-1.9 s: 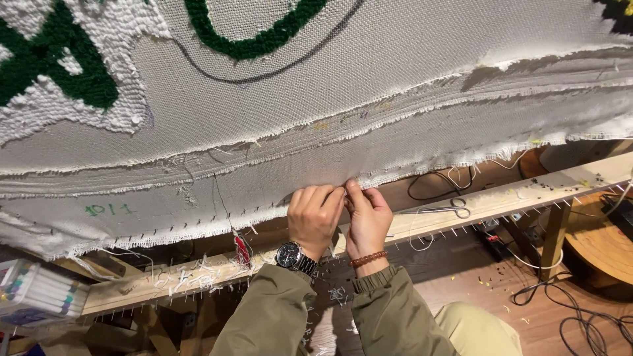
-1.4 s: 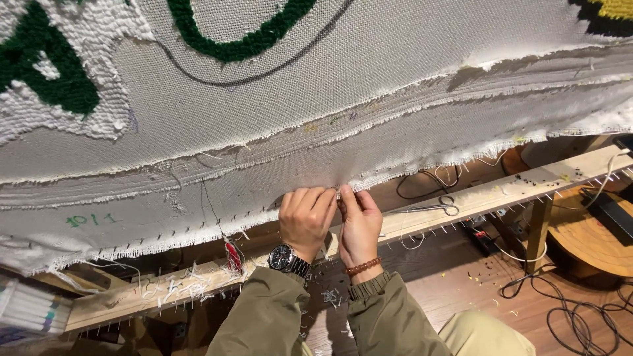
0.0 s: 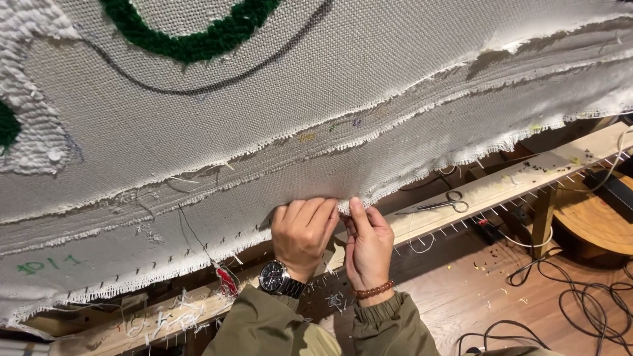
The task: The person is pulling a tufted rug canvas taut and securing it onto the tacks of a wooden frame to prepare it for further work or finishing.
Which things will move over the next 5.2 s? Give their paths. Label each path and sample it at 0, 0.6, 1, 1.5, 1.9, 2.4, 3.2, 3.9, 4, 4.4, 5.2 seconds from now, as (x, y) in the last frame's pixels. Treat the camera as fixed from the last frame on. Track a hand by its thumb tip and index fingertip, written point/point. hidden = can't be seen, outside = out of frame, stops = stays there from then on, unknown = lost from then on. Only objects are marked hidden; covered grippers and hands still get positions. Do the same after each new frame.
left hand: (335, 204)/(334, 202) (340, 202)/(335, 202) (343, 197)/(335, 202) (352, 201)/(350, 195) (352, 197)/(349, 194) (348, 197)/(346, 195) (347, 198)/(344, 196) (352, 198)/(347, 194) (354, 195)/(348, 196) (354, 192)/(346, 196) (361, 193)/(359, 189)
right hand: (357, 204)/(354, 205) (357, 199)/(354, 203) (354, 197)/(351, 203) (362, 193)/(369, 190) (362, 186)/(367, 193) (357, 186)/(361, 189) (359, 191)/(358, 200) (367, 194)/(364, 207) (367, 193)/(364, 205) (366, 188)/(363, 202) (369, 182)/(372, 180)

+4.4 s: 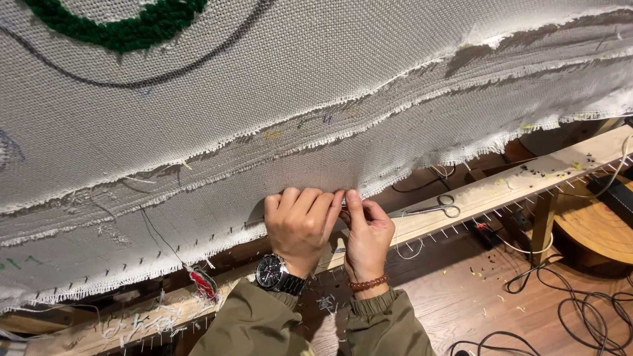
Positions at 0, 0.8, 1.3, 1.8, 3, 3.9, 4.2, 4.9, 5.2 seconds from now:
left hand: (338, 194)/(330, 198) (346, 195)/(344, 191) (347, 196)/(344, 192) (350, 197)/(345, 192) (354, 187)/(345, 193) (360, 190)/(363, 186) (360, 189)/(363, 185) (364, 188)/(365, 184) (365, 184)/(365, 182)
right hand: (352, 190)/(349, 205) (355, 183)/(360, 181) (362, 189)/(362, 195) (365, 190)/(362, 195) (368, 193)/(364, 200) (376, 181)/(375, 189) (375, 174)/(370, 194) (380, 189)/(370, 206) (379, 188)/(369, 204)

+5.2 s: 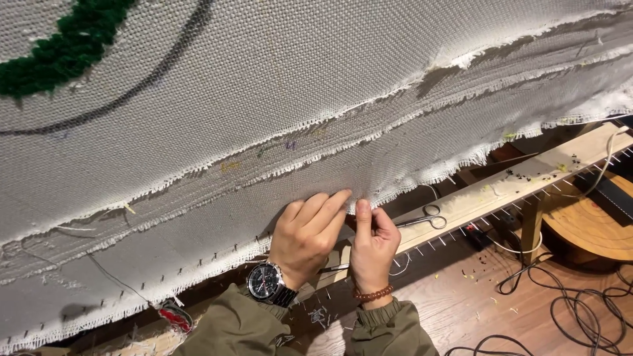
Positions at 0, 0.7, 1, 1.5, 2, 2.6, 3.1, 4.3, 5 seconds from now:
white tufted rug canvas: (270, 133) (270, 130) (268, 128) (273, 127) (274, 126) (287, 121) (293, 119) (293, 128) (302, 130)
left hand: (345, 208)/(345, 204) (358, 213)/(360, 196) (359, 205)/(355, 199) (360, 202)/(358, 198) (359, 201)/(358, 198) (363, 197)/(362, 192) (373, 204)/(370, 186) (381, 202)/(382, 195) (380, 201)/(383, 198)
right hand: (362, 206)/(353, 224) (373, 199)/(364, 207) (376, 187)/(373, 205) (381, 195)/(380, 201) (382, 184)/(387, 195) (403, 182)/(397, 178) (396, 189)/(385, 179) (401, 196)/(395, 201) (408, 193)/(400, 185)

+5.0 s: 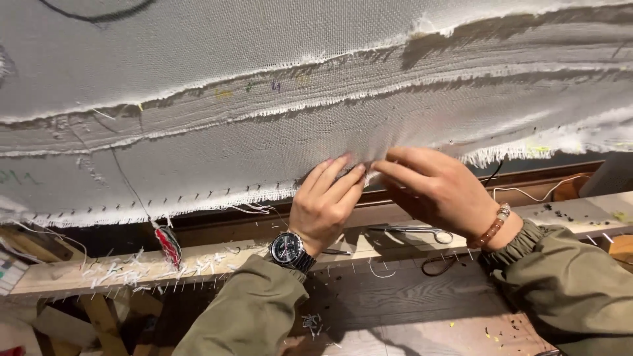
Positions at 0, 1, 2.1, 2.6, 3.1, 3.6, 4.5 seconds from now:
white tufted rug canvas: (295, 92) (298, 90) (300, 91) (302, 94) (305, 95) (306, 95) (311, 95)
left hand: (360, 181)/(364, 178) (365, 180)/(369, 169) (373, 177)/(377, 173) (376, 178)/(379, 176) (385, 189)/(387, 174) (385, 186)/(392, 172) (387, 178)/(393, 173)
right hand: (391, 179)/(382, 168) (392, 168)/(385, 162) (400, 183)/(393, 179) (398, 182)/(392, 183) (400, 182)/(394, 183) (412, 173)/(409, 167) (419, 171)/(409, 160)

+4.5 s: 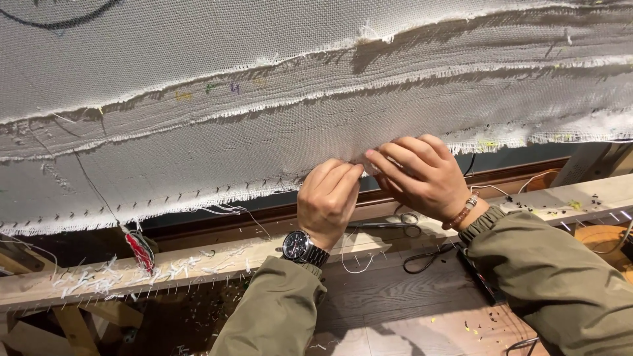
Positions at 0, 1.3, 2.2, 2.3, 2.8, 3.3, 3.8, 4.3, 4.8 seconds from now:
left hand: (356, 174)/(360, 169) (358, 173)/(361, 173) (362, 174)/(363, 163) (371, 178)/(365, 161) (373, 165)/(377, 157) (373, 169)/(378, 155) (377, 172)/(383, 167) (380, 176)/(383, 172) (380, 176)/(382, 172)
right hand: (383, 165)/(372, 154) (377, 174)/(374, 177) (386, 169)/(382, 164) (394, 164)/(393, 153) (399, 164)/(397, 161) (397, 161)/(393, 160) (401, 176)/(395, 174) (399, 181)/(395, 180) (399, 182)/(395, 181)

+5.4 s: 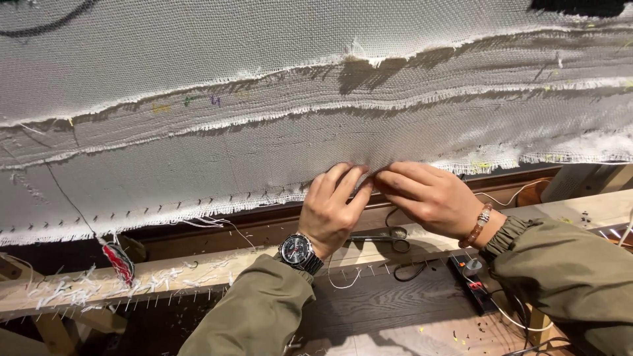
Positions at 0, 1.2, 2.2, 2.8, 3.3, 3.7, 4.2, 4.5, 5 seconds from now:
left hand: (368, 187)/(368, 185) (375, 180)/(379, 172) (379, 181)/(382, 178) (382, 185)/(382, 181) (381, 182)/(379, 182) (396, 193)/(389, 187) (395, 179)/(402, 167) (395, 177)/(401, 163) (392, 180)/(398, 167)
right hand: (390, 197)/(387, 192) (406, 179)/(402, 175) (404, 194)/(396, 187) (404, 198)/(396, 194) (404, 194)/(397, 190) (406, 191)/(402, 188) (428, 171)/(424, 169) (424, 158)/(420, 154) (422, 168)/(418, 166)

